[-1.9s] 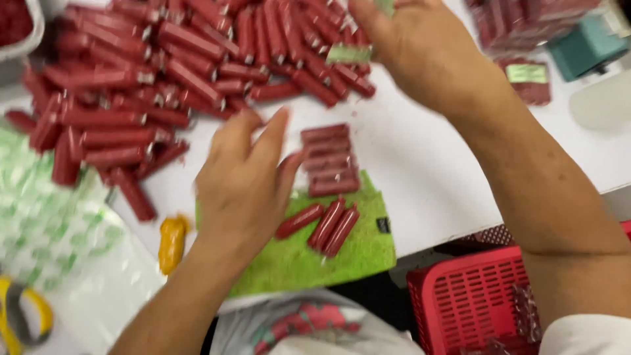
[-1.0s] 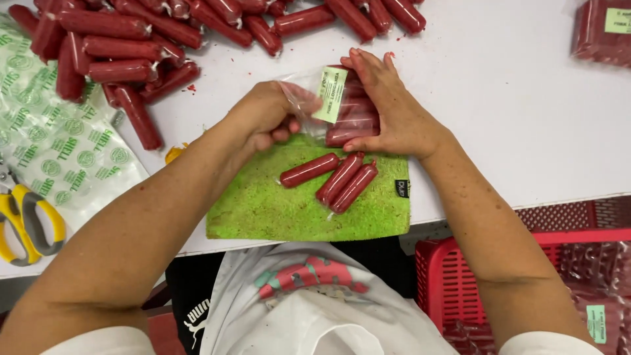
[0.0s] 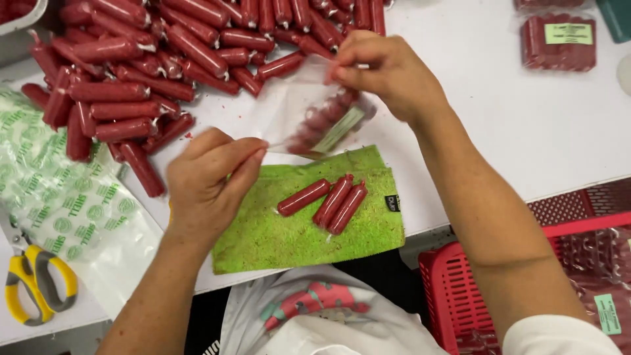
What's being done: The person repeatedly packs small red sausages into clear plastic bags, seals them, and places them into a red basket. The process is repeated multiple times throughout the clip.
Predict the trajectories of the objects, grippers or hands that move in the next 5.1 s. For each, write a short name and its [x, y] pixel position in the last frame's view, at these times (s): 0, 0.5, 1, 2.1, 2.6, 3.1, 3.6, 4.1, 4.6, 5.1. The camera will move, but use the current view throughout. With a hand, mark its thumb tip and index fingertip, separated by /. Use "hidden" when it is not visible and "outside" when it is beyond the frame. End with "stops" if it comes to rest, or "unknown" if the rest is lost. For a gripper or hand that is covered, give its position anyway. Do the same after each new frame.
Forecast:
clear bag of red sausages: [320, 116] [348, 137] [334, 156] [579, 38] hidden hidden hidden [566, 65] stops
pale green paper label: [338, 130] hidden hidden [568, 45] hidden hidden hidden hidden [593, 51] [593, 51]
clear plastic bag: hidden hidden hidden hidden hidden [135, 275] [303, 221] [429, 145] [431, 121] [437, 128]
small red sausage: [326, 57] [326, 57] [326, 57] [326, 57] [326, 57] [326, 57] [326, 57] [326, 57] [326, 57] [313, 167]
left hand: [264, 151]/[265, 142] [308, 152]/[305, 143] [333, 184]/[304, 142] [304, 171]/[304, 138] [309, 181]/[321, 157] [128, 270]/[123, 266] [262, 273]/[264, 211] [362, 191]/[358, 156] [324, 110]/[333, 101] [300, 184]/[313, 168]
right hand: [334, 76]/[328, 80] [352, 172]/[352, 124] [352, 147]/[356, 95] [619, 18]/outside unknown

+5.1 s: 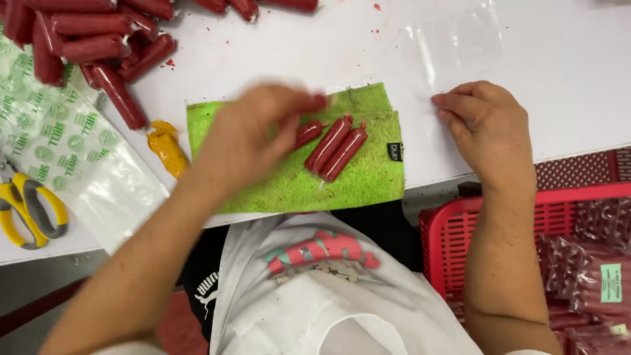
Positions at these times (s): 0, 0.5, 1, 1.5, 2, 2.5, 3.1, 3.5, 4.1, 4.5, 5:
clear plastic bag: [456, 59] [459, 84] [439, 48] [344, 145] [345, 131] [326, 130] [342, 132] [333, 122] [324, 111] [299, 108] [292, 116]
bunch of small red sausages: [327, 145] [354, 138] [319, 147] [221, 163] [311, 204] [262, 209] [298, 209] [291, 193] [317, 133] [315, 105] [309, 116]
left hand: [290, 120]/[304, 101] [360, 164]/[373, 147] [310, 167]/[315, 113] [216, 194]/[208, 132] [303, 246]/[307, 172] [261, 244]/[243, 178] [298, 238]/[289, 184] [298, 200]/[282, 169] [298, 205]/[305, 126] [292, 166]/[288, 98] [284, 140]/[287, 103]
right hand: [439, 107]/[437, 99] [466, 126]/[481, 99] [457, 100]/[466, 80] [363, 227]/[347, 204] [335, 169]/[330, 160] [281, 196]/[291, 187] [316, 192]/[294, 151] [326, 199]/[275, 158] [301, 186]/[270, 147] [266, 189]/[241, 179] [325, 121]/[324, 95]

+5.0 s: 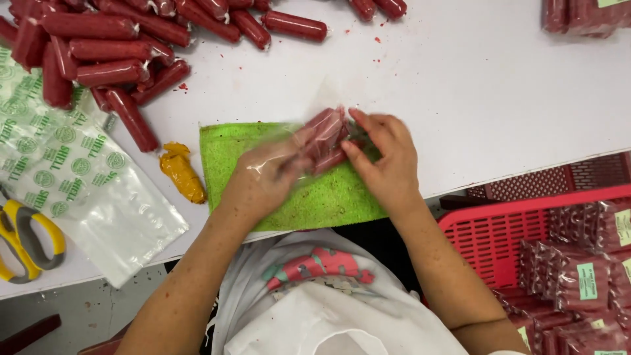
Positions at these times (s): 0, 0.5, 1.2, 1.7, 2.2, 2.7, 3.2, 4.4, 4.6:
clear plastic bag: [311, 138] [305, 137] [307, 155] [292, 161] [312, 146] [330, 135] [327, 148] [334, 147] [338, 147]
bunch of small red sausages: [325, 138] [317, 142] [322, 148] [309, 154] [326, 139] [340, 124] [328, 134] [336, 132] [343, 135]
small red sausage: [295, 26] [295, 26] [280, 27] [207, 187] [303, 151] hidden hidden hidden hidden
left hand: [307, 160]/[308, 126] [297, 154]/[305, 130] [257, 204]/[281, 175] [224, 200]/[208, 166] [298, 184]/[298, 153] [302, 175]/[288, 184] [303, 202]/[293, 206] [335, 170]/[327, 157] [327, 160]/[318, 151]
right hand: [343, 142]/[343, 119] [339, 147]/[322, 117] [306, 51]/[285, 5] [353, 116]/[339, 59] [373, 121]/[341, 80] [372, 115]/[376, 50] [305, 175]/[294, 163] [350, 204]/[341, 215] [335, 211]/[327, 221]

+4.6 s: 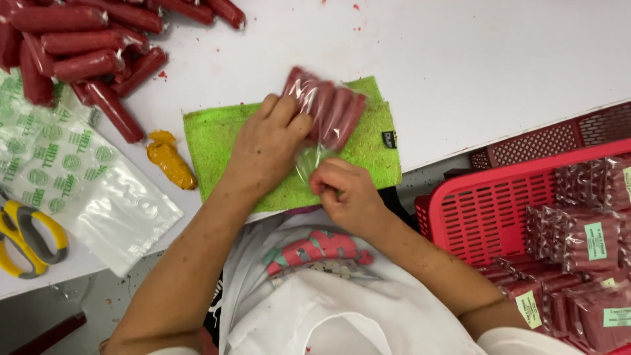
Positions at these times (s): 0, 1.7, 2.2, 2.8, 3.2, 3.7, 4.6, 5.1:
clear plastic bag: [320, 118] [312, 123] [312, 132] [328, 129] [321, 133] [319, 154] [343, 141] [349, 158]
bunch of small red sausages: [324, 106] [336, 122] [331, 130] [342, 127] [344, 129] [321, 149] [340, 141] [350, 156]
pale green paper label: hidden hidden [266, 72] [329, 126] [337, 126] hidden hidden hidden
left hand: [311, 133]/[301, 125] [221, 179]/[221, 165] [263, 96]/[253, 99] [327, 133]/[315, 138] [289, 178]/[293, 170] [297, 236]/[267, 142] [344, 141]/[347, 90] [329, 160]/[346, 131]

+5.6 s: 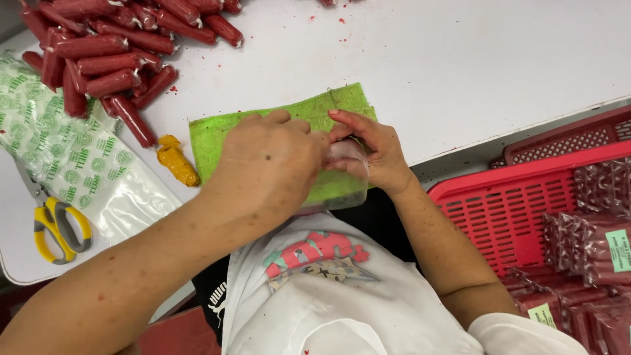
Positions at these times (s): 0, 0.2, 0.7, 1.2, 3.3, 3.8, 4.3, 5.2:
clear plastic bag: [340, 166] [326, 163] [316, 154] [313, 158] hidden hidden outside outside
bunch of small red sausages: [340, 158] [321, 155] [317, 148] [316, 165] hidden hidden outside outside
clear plastic bag: hidden hidden hidden hidden [174, 189] [199, 230] [369, 91] [384, 78]
left hand: [306, 160]/[312, 152] [272, 142]/[277, 150] [248, 207]/[234, 194] [295, 189]/[271, 165] [173, 180]/[170, 169] [185, 228]/[199, 205] [336, 113]/[332, 124] outside
right hand: [328, 166]/[332, 114] [324, 161]/[332, 113] [328, 154]/[327, 123] [347, 153]/[353, 121] unknown

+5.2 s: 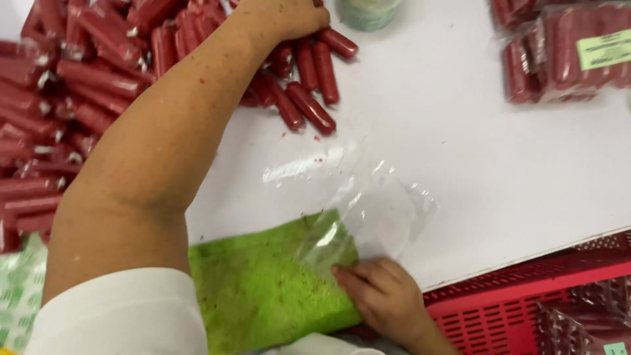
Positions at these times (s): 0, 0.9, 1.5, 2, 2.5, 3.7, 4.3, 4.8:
clear plastic bag: [367, 217] [374, 246] [364, 236] [365, 233] [367, 248] [369, 235] stops
small red sausage: hidden [266, 257] [270, 276] stops
crumpled yellow wrapper: [120, 308] [120, 308] [120, 308] [128, 309] outside outside [189, 329] [207, 346]
left hand: [320, 21]/[317, 31] [257, 265]/[261, 248] [203, 298]/[211, 285] [141, 317]/[118, 308] [188, 353]/[163, 332] outside/[161, 339] [180, 333]/[181, 305] [192, 348]/[201, 319]
right hand: [348, 285]/[338, 271] [349, 281]/[342, 274] [341, 271]/[342, 268] [346, 276]/[333, 269] [347, 276]/[333, 269] [366, 280]/[335, 274] [353, 274]/[337, 270] [350, 272]/[337, 272]

